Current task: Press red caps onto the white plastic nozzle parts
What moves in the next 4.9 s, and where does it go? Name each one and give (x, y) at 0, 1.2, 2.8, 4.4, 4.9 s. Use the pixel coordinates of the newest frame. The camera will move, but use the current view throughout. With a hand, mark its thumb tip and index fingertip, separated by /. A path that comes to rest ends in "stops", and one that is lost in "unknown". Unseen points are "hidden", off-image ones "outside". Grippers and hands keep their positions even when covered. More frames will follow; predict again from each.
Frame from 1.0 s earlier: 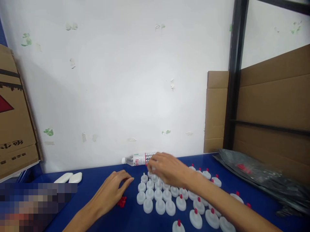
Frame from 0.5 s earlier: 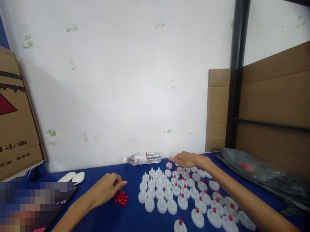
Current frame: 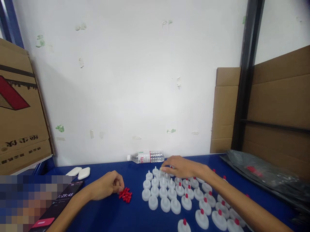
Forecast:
white plastic nozzle: (163, 172) (149, 179) (149, 174) (163, 168) (163, 168)
small red cap: hidden (142, 177) (144, 172) (163, 163) (163, 163)
left hand: (122, 191)/(122, 193) (145, 176)/(141, 178) (140, 173)/(143, 177) (128, 183)/(130, 185) (130, 184)/(128, 186)
right hand: (162, 168)/(163, 172) (153, 184)/(151, 182) (154, 178)/(147, 176) unknown

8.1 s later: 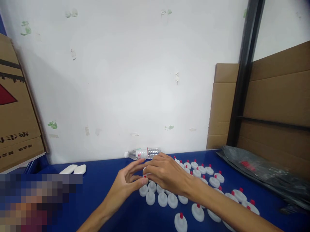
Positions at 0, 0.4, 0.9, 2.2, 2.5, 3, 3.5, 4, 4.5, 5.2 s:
white plastic nozzle: (147, 173) (142, 177) (152, 167) hidden hidden hidden hidden hidden hidden hidden
small red cap: (145, 177) (147, 172) (149, 167) hidden hidden hidden hidden hidden hidden hidden
white plastic nozzle: hidden hidden hidden hidden (156, 173) (156, 167) (147, 174) (145, 173) (145, 172) (144, 176)
left hand: (148, 178)/(146, 160) (149, 186)/(152, 172) (138, 165)/(142, 170) (130, 181)/(127, 186) (130, 180)/(127, 184) (127, 176)/(126, 182) (143, 169)/(145, 172) (142, 167)/(143, 171) (142, 169)/(143, 171) (142, 170)/(141, 186)
right hand: (146, 176)/(145, 175) (148, 178)/(142, 181) (148, 169)/(149, 167) (158, 167)/(162, 172) (153, 174)/(162, 180) (154, 169)/(152, 166) (148, 183)/(147, 180) (149, 177)/(149, 177) (153, 177)/(148, 178) (158, 181)/(147, 184)

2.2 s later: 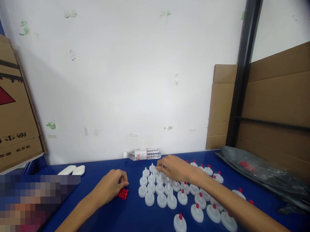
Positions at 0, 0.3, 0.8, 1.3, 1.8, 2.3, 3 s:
white plastic nozzle: hidden (156, 174) (155, 167) (147, 175) (144, 173) (145, 173) (143, 177)
left hand: (129, 182)/(126, 187) (129, 181)/(127, 185) (127, 176)/(126, 183) (142, 170)/(144, 172) (141, 168)/(143, 171) (141, 169)/(142, 172) (142, 171)/(140, 187)
right hand: (158, 167)/(161, 172) (153, 174)/(161, 180) (154, 169)/(151, 166) (148, 184)/(147, 181) (148, 177)/(149, 178) (153, 178)/(148, 178) (158, 181)/(146, 185)

